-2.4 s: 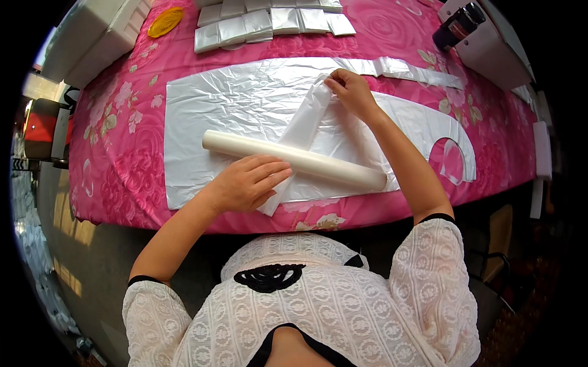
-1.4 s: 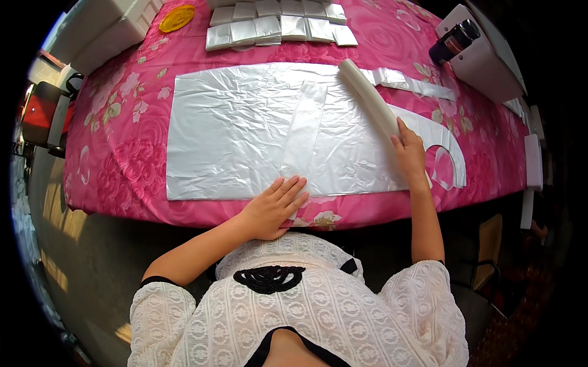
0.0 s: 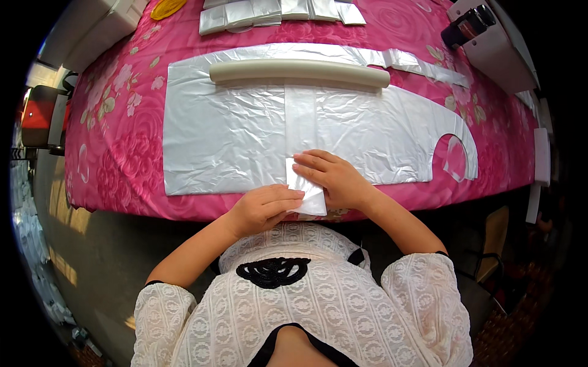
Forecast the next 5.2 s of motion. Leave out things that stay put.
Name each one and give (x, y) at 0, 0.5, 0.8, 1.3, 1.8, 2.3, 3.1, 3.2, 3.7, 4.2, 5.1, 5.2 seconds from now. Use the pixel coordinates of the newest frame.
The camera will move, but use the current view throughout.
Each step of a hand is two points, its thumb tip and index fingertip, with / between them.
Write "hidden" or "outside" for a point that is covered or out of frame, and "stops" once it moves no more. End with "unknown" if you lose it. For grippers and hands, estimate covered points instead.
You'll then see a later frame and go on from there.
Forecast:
white plastic apron: (301, 147) (303, 151) (302, 123) (302, 120) (301, 119) (306, 134) (308, 165) (308, 164) (300, 143) (307, 142) (311, 148) (312, 147)
left hand: (289, 213)/(299, 203) (291, 187)/(297, 155) (284, 138)/(281, 122) (314, 181)/(301, 136) (291, 162)/(295, 145) (298, 180)/(300, 171) (295, 186)/(301, 169) (295, 183)/(300, 168) (292, 152)/(276, 125) (308, 174)/(308, 134) (314, 166)/(299, 122) (317, 167)/(300, 121)
right hand: (316, 185)/(299, 168) (323, 166)/(313, 157) (318, 138)/(319, 141) (315, 145)/(321, 135) (317, 135)/(306, 115) (325, 146)/(312, 138) (329, 171)/(321, 164) (328, 166)/(321, 160) (312, 148)/(320, 152) (314, 144)/(322, 155) (312, 159)/(321, 160) (316, 161)/(325, 160)

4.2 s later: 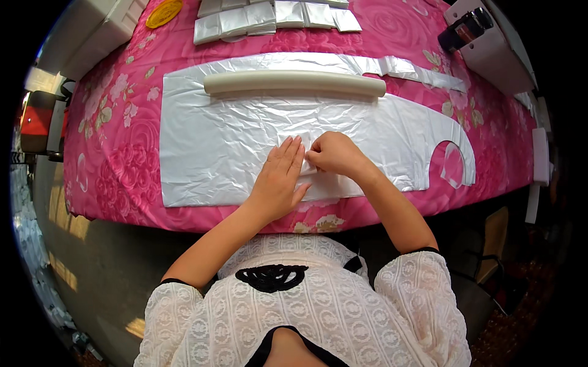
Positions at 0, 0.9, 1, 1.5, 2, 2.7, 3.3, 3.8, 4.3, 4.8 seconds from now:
white plastic apron: (302, 154) (306, 159) (307, 159) (298, 155) (295, 153) (256, 176) (241, 227) (350, 21) (344, 24) (348, 19)
left hand: (304, 185)/(303, 146) (310, 177)/(295, 133) (313, 177)/(295, 132) (293, 208)/(297, 174) (274, 204)/(279, 179) (236, 231)/(243, 230) (236, 228)/(232, 222) (256, 204)/(263, 188) (268, 208)/(276, 191) (265, 213)/(273, 196)
right hand: (309, 155)/(318, 165) (308, 170)/(317, 170) (312, 171)/(321, 170) (311, 169)/(318, 165) (308, 170)/(315, 164) (238, 188)/(236, 157) (243, 215)/(244, 212) (357, 21)/(357, 22) (342, 37)/(361, 18) (337, 78)/(347, 49)

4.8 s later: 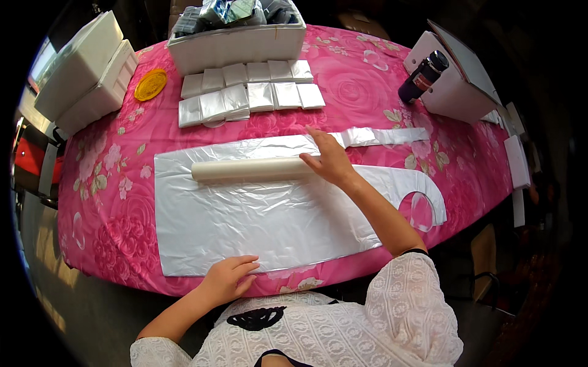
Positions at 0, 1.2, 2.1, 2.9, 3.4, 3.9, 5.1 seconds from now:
white plastic tube: (266, 168) (323, 214) (330, 215) (325, 217) (323, 217) (327, 215) (329, 217)
white plastic apron: (266, 206) (274, 201) (301, 225) (276, 200) (272, 205) (281, 209) (281, 200)
left hand: (253, 280)/(258, 265) (332, 239)/(325, 198) (342, 228)/(338, 222) (196, 222)/(198, 220) (157, 209)/(157, 200) (314, 221)/(315, 194) (318, 233)/(310, 200)
right hand: (304, 155)/(311, 126) (423, 187)/(426, 177) (333, 254)/(334, 245) (327, 277)/(341, 273) (327, 275)/(339, 271) (329, 274)/(340, 271) (408, 106)/(397, 101)

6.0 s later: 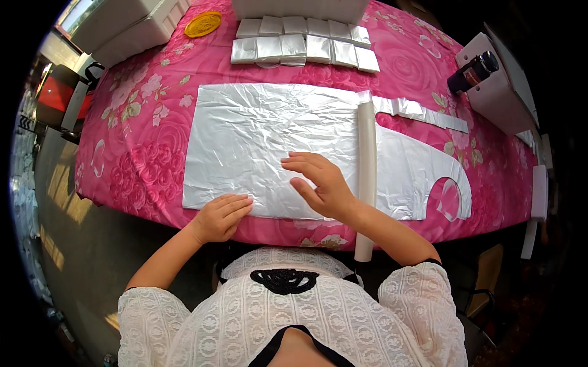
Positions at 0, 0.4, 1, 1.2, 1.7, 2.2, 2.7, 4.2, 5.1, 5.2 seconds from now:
white plastic tube: (367, 179) (366, 176) (326, 175) (306, 175) (201, 168) (204, 152) (304, 153) (268, 221) (300, 185) (305, 167)
white plastic apron: (285, 147) (296, 155) (326, 153) (307, 149) (206, 143) (212, 118) (313, 103) (285, 197) (302, 164) (308, 158)
left hand: (241, 223)/(252, 209) (220, 210)/(230, 200) (281, 173)/(292, 158) (225, 208)/(232, 195) (197, 238)/(196, 224) (205, 234)/(231, 212) (292, 234)/(301, 221) (246, 250)/(251, 250) (268, 203)/(272, 172) (282, 217)/(288, 184)
right hand: (291, 183)/(285, 168) (363, 214)/(362, 192) (338, 196)/(333, 176) (315, 202)/(305, 170) (206, 190)/(198, 170) (195, 135)/(208, 116) (288, 130)/(286, 112) (322, 147)/(322, 152) (340, 111)/(341, 111) (339, 111)/(339, 112)

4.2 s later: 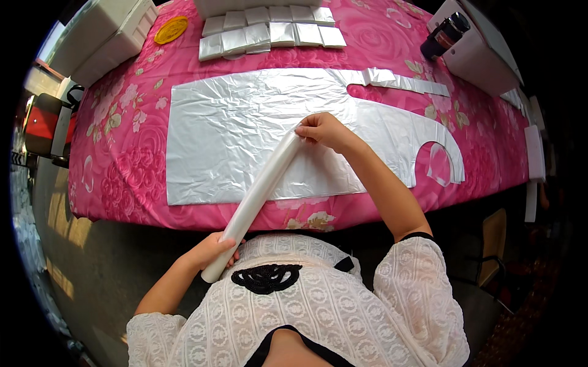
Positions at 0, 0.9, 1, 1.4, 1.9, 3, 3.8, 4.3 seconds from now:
white plastic tube: (250, 206) (273, 163) (274, 143) (274, 143) (372, 111) (277, 96) stops
white plastic apron: (266, 182) (282, 148) (287, 142) (288, 133) (288, 141) (285, 157) (287, 164) (287, 138)
left hand: (235, 241)/(243, 242) (249, 190)/(249, 158) (266, 202)/(267, 167) (280, 230)/(283, 188) (285, 230)/(290, 188) (282, 231)/(289, 218) (273, 189)/(284, 174) (289, 177)/(275, 140)
right hand: (298, 128)/(299, 132) (313, 90)/(314, 91) (311, 90)/(312, 92) (306, 109)/(307, 95) (382, 139)/(382, 116) (307, 185)/(284, 174) (306, 183)/(293, 174) (297, 148)/(304, 159)

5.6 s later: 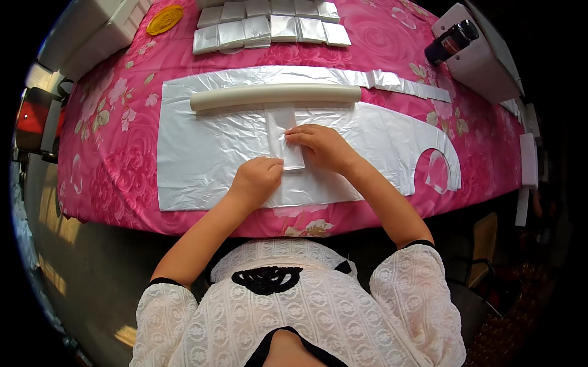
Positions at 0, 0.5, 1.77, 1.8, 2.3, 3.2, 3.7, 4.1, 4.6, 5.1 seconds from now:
white plastic apron: (284, 139) (289, 179) (292, 159) (292, 159) (285, 152) (298, 79) (343, 45) (343, 40) (352, 42) (333, 35)
left hand: (277, 177)/(279, 169) (276, 208)/(285, 190) (302, 183)/(284, 135) (302, 183)/(284, 135) (252, 228)/(250, 215) (237, 218)/(235, 200) (242, 212)/(243, 196) (247, 211)/(249, 195) stops
right hand: (307, 146)/(290, 140) (306, 191)/(296, 186) (292, 165)/(301, 163) (294, 168)/(302, 164) (269, 163)/(270, 142) (310, 82)/(309, 79) (345, 47)/(352, 46) (346, 41)/(352, 42) (351, 47)/(356, 47) (331, 34)/(345, 38)

